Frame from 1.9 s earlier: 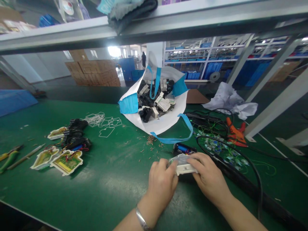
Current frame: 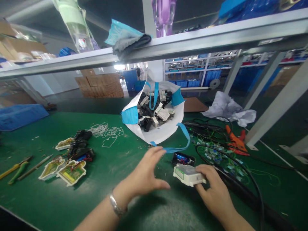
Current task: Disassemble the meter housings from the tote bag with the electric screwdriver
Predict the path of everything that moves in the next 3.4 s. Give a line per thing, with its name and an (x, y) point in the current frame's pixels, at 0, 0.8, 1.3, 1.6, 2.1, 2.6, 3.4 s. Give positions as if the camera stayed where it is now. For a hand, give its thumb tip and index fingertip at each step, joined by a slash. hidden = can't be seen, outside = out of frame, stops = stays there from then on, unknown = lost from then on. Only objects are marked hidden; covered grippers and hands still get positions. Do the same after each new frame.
white and black meter housing: (187, 173) (159, 176) (164, 176) (164, 182) (166, 186) stops
black electric screwdriver: (243, 192) (234, 184) (237, 179) (226, 169) (197, 144) (191, 147) (191, 149)
left hand: (165, 183)/(163, 151) (156, 176)/(155, 172) (153, 186)/(159, 176) (156, 197)/(160, 185) (167, 205)/(162, 166) (166, 203)/(165, 171) (166, 201)/(163, 175)
right hand: (199, 178)/(196, 172) (232, 184)/(227, 175) (237, 183)/(233, 179) unknown

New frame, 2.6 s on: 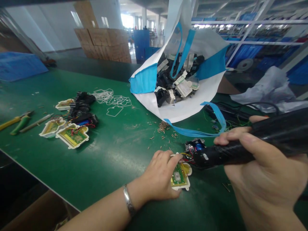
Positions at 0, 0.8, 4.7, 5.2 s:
white and black meter housing: (180, 173) (181, 174) (75, 100) (75, 112)
black electric screwdriver: (262, 141) (267, 146) hidden hidden
left hand: (181, 190)/(183, 157) (181, 188)/(180, 161) (82, 103)/(73, 92) (180, 95)/(178, 88)

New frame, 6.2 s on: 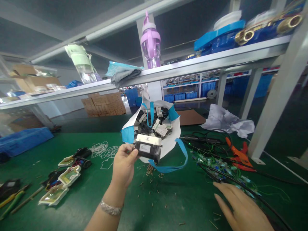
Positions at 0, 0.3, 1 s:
white and black meter housing: (148, 148) (157, 184) (175, 197)
left hand: (138, 148)/(130, 150) (141, 176)/(136, 175) (167, 198)/(163, 190)
right hand: (219, 197)/(214, 185) (204, 204)/(200, 187) (186, 190)/(183, 183)

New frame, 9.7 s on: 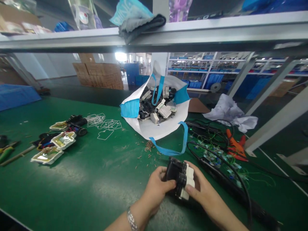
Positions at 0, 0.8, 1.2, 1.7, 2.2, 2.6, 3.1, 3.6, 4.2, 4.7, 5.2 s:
white and black meter housing: (180, 179) (186, 175) (173, 173) (166, 178) (172, 178) (168, 174) (158, 170) (157, 167) (160, 165) (162, 163) (164, 163)
thin white gasket: hidden hidden hidden (163, 160) (174, 167) (179, 165) (169, 189) hidden hidden hidden hidden
left hand: (180, 182)/(173, 173) (163, 166)/(163, 165) (162, 172)/(165, 170) (163, 170)/(166, 171) (161, 169)/(166, 169) (158, 164)/(161, 164) (148, 156)/(149, 158) (143, 151)/(143, 151) (162, 182)/(164, 183) (164, 172)/(169, 176) (162, 178)/(163, 180)
right hand: (186, 184)/(184, 163) (195, 178)/(193, 161) (195, 173)/(193, 161) (168, 160)/(164, 157) (181, 150)/(182, 152) (186, 165)/(187, 168) (180, 193)/(175, 200) (164, 187)/(165, 164) (167, 180)/(164, 163) (168, 175)/(167, 169) (173, 169)/(171, 166)

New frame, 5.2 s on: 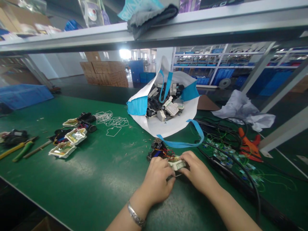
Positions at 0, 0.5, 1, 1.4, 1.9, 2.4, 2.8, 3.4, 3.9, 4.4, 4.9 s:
black electric screwdriver: (240, 184) (240, 184) (240, 184) (240, 184) (240, 184) (240, 184) (241, 183) (296, 165) (238, 146) (236, 146) (235, 145)
white and black meter housing: (173, 161) (177, 158) (186, 155) (186, 153) (184, 156) (185, 173) (185, 176) (185, 193) stops
thin white gasket: hidden (177, 172) (167, 165) (131, 156) (117, 128) hidden hidden hidden hidden hidden hidden
left hand: (172, 176)/(173, 178) (166, 166)/(166, 169) (170, 174)/(168, 179) (135, 138)/(130, 141) (141, 136)/(135, 125) (183, 178)/(181, 169) (185, 186)/(183, 181) (189, 211)/(193, 211) stops
right hand: (183, 167)/(180, 164) (189, 151)/(187, 157) (197, 147)/(195, 152) (198, 146)/(194, 151) (196, 149)/(194, 155) (196, 169)/(191, 166) (241, 186)/(232, 171) (271, 161)/(279, 143) (211, 153)/(221, 141) (210, 150)/(221, 140) (211, 149)/(223, 138)

